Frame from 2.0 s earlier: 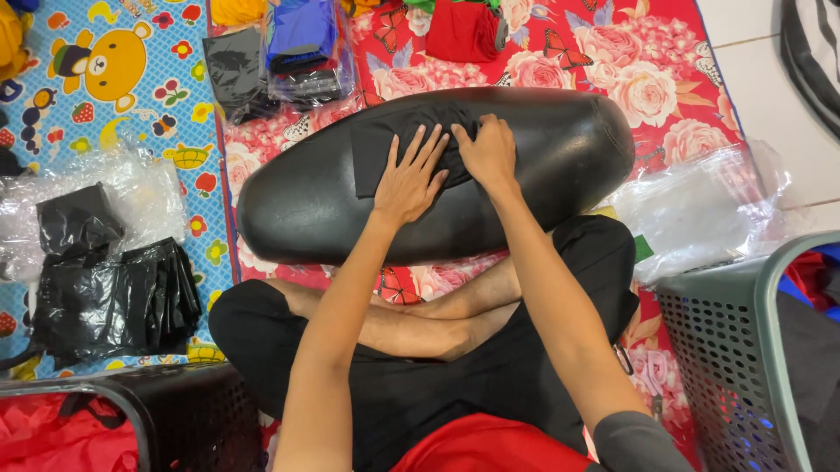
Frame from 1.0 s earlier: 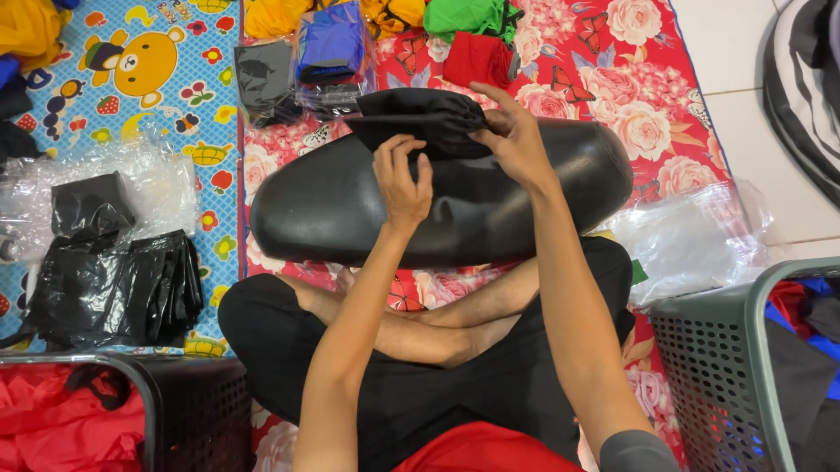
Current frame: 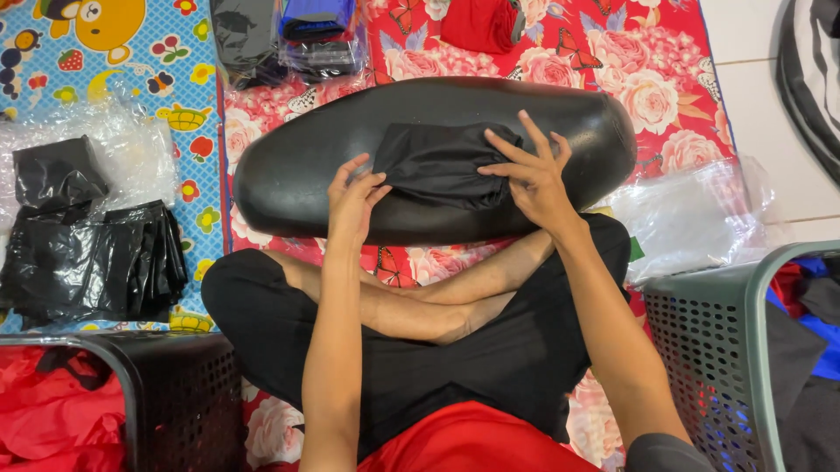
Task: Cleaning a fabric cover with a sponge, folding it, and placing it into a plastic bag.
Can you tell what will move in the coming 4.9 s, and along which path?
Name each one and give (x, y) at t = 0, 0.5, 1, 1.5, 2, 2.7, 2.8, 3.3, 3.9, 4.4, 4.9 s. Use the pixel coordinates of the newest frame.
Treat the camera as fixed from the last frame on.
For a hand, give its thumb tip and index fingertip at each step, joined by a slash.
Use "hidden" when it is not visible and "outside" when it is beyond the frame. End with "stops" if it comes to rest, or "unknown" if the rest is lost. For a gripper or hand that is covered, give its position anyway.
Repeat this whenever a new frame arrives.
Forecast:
folded black fabric cover: (444, 165) (465, 191) (500, 233) (525, 290) (552, 363) (525, 440) (524, 440) (528, 441) (540, 434) (518, 310) (535, 307)
clear plastic bag: hidden hidden hidden hidden hidden (689, 221) (693, 220) (710, 216) (586, 150) (420, 179) (412, 156)
left hand: (383, 174)/(367, 156) (356, 169)/(397, 176) (459, 250)/(456, 221) (485, 269)/(487, 255) (622, 210)/(616, 204) (625, 223)/(628, 223) (625, 220)/(629, 221) (671, 207)/(662, 209) (552, 108)/(551, 84) (376, 120)/(378, 98) (482, 213)/(466, 164)
right hand: (507, 164)/(478, 174) (531, 184)/(525, 168) (555, 240)/(553, 210) (590, 305)/(587, 293) (618, 394)/(619, 384) (593, 441)/(591, 431) (594, 440)/(591, 430) (598, 441)/(593, 431) (608, 427)/(602, 419) (586, 345)/(580, 326) (602, 344)/(597, 333)

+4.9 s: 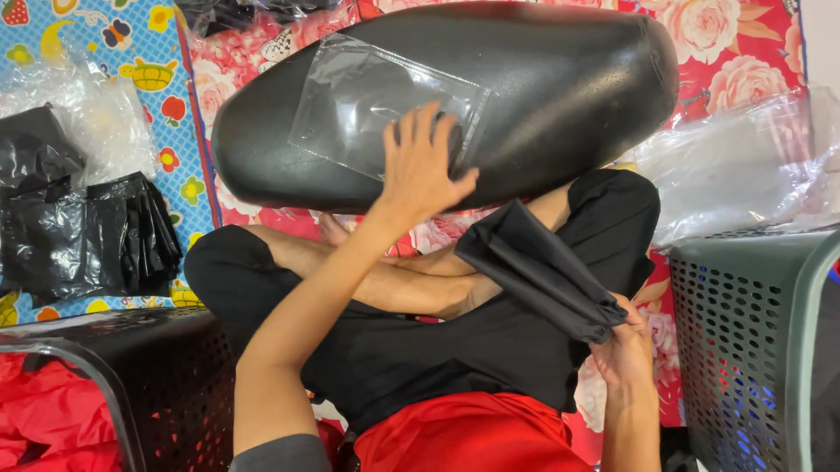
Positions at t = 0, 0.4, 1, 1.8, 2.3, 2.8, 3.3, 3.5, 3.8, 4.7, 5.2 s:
folded black fabric cover: (538, 269) (558, 267) (521, 241) (504, 174) (500, 176) (502, 180) (500, 181) (501, 183) (504, 182) (498, 184) (495, 186)
clear plastic bag: (390, 111) (395, 114) (379, 107) (371, 105) (374, 106) (372, 105) (373, 107) (376, 107) (369, 104) (372, 99) (377, 100)
left hand: (473, 173)/(453, 118) (448, 175)/(453, 147) (421, 159)/(428, 144) (418, 164)/(417, 153) (418, 154)/(412, 156) (419, 157)/(410, 160) (441, 134)/(421, 129) (443, 130)/(430, 133) (453, 123)/(437, 136) (441, 130)/(442, 139) (442, 135)/(438, 143)
right hand: (608, 309)/(603, 298) (627, 309)/(624, 299) (589, 276)/(585, 268) (573, 206)/(568, 194) (568, 206)/(563, 193) (557, 210)/(560, 191) (551, 214)/(553, 188) (550, 215)/(552, 187) (551, 215)/(554, 188) (549, 207)/(546, 192) (548, 204)/(542, 190)

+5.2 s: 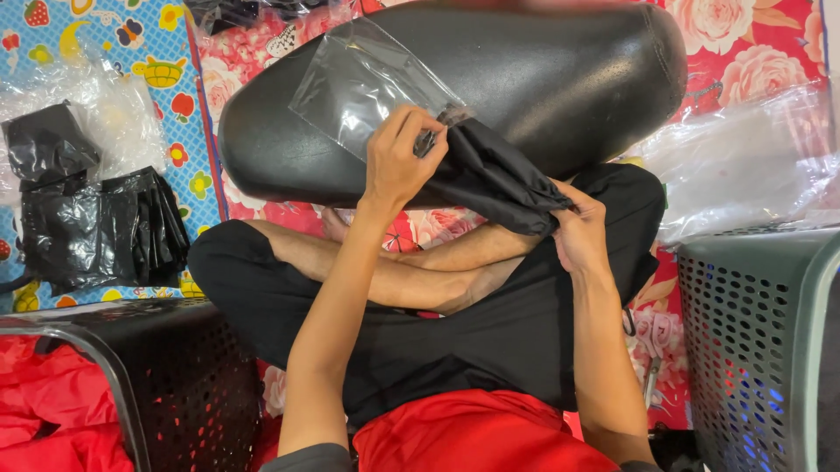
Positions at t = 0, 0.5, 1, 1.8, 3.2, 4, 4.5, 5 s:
folded black fabric cover: (496, 177) (493, 173) (488, 172) (474, 169) (475, 146) (468, 146) (467, 152) (472, 157)
clear plastic bag: (373, 89) (368, 83) (360, 91) (357, 86) (392, 70) (387, 73) (383, 73) (383, 65)
left hand: (439, 124)/(434, 132) (443, 127)/(442, 130) (435, 116)/(428, 115) (423, 116)/(415, 116) (382, 140)/(389, 138) (387, 146)/(390, 143) (388, 134)/(390, 135) (381, 137)/(377, 130)
right hand: (550, 195)/(544, 181) (545, 196)/(540, 184) (535, 196)/(532, 184) (529, 193)/(524, 181) (531, 188)/(531, 169) (513, 197)/(520, 179) (520, 194)/(524, 168) (521, 203)/(524, 191)

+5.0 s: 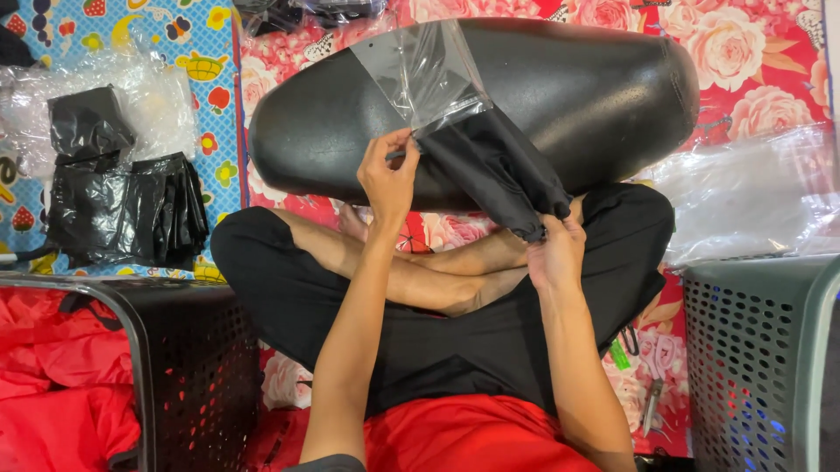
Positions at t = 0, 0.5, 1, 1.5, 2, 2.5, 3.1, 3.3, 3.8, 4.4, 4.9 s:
folded black fabric cover: (493, 168) (493, 167) (478, 168) (471, 169) (468, 172) (467, 169) (469, 135) (465, 120) (468, 117) (460, 117) (431, 126)
clear plastic bag: (420, 76) (407, 82) (399, 95) (399, 115) (395, 110) (400, 105) (443, 105) (457, 110) (467, 115) (459, 113) (428, 124)
left hand: (411, 142)/(408, 134) (413, 142)/(413, 134) (421, 158)/(423, 160) (451, 186)/(448, 194) (460, 140)/(459, 105) (474, 138)/(475, 133) (476, 170)/(481, 170) (498, 187)/(499, 192) (502, 214)/(509, 222) (474, 205)/(471, 221) (475, 216)/(475, 240)
right hand: (537, 215)/(541, 203) (541, 213)/(545, 194) (531, 207)/(534, 185) (521, 208)/(525, 185) (505, 207)/(513, 182) (511, 201)/(508, 186) (512, 184)/(509, 178) (507, 175)/(506, 168) (508, 144)/(513, 177) (499, 143)/(508, 160) (484, 135)/(472, 147)

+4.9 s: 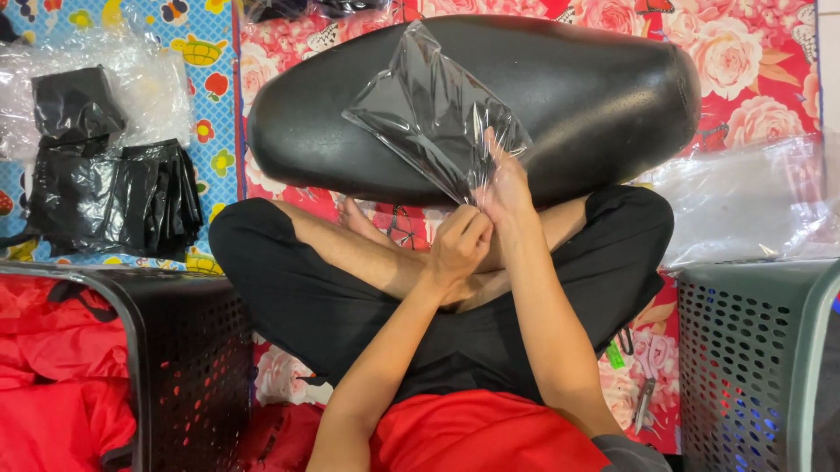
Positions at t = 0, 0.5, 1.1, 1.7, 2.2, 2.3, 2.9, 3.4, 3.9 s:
folded black fabric cover: (437, 118) (452, 137) (482, 135) (489, 145) (481, 134) (478, 132) (471, 119) (465, 108) (446, 104)
clear plastic bag: (437, 115) (463, 136) (495, 133) (500, 141) (493, 123) (491, 122) (478, 113) (475, 103) (455, 104)
left hand: (482, 210)/(482, 234) (379, 88)/(382, 53) (434, 128)/(419, 108) (442, 160)/(442, 141) (428, 141)/(437, 131) (426, 141)/(435, 132) (409, 134)/(423, 132) (403, 121)/(421, 127) (382, 88)/(352, 67)
right hand: (491, 130)/(477, 142) (511, 152)/(504, 140) (546, 135)/(538, 132) (541, 102)/(554, 112) (549, 79)/(559, 80) (545, 79)/(553, 80) (559, 130)/(558, 107) (562, 98)/(572, 94) (531, 121)/(531, 126)

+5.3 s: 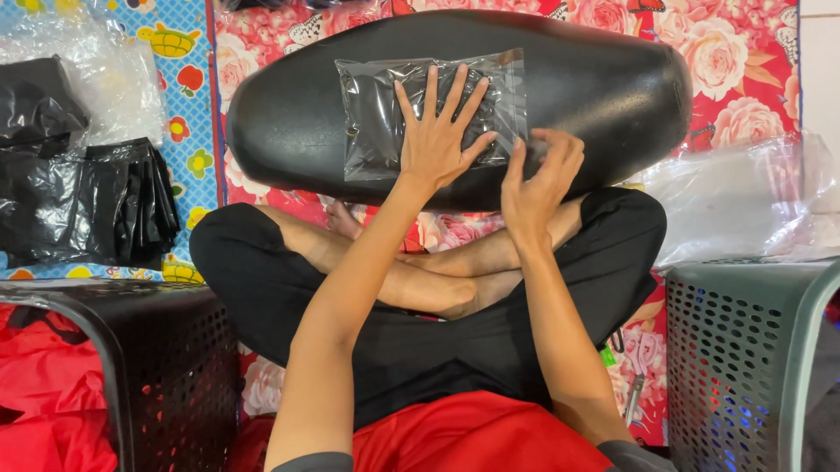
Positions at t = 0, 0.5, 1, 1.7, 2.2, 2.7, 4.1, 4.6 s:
folded black fabric cover: (427, 121) (427, 121) (427, 121) (427, 121) (427, 121) (427, 121) (437, 94) (419, 112)
clear plastic bag: (433, 118) (433, 118) (433, 118) (433, 118) (433, 118) (433, 118) (446, 102) (424, 122)
left hand: (496, 134)/(484, 80) (475, 138)/(475, 81) (447, 124)/(443, 79) (445, 122)/(438, 75) (440, 120)/(428, 75) (438, 122)/(426, 77) (470, 135)/(460, 153) (425, 163)/(423, 161)
right hand: (517, 146)/(533, 131) (455, 101)/(462, 67) (445, 120)/(464, 82) (444, 118)/(452, 79) (445, 116)/(450, 76) (449, 114)/(453, 74) (519, 98)/(528, 79) (473, 138)/(475, 143)

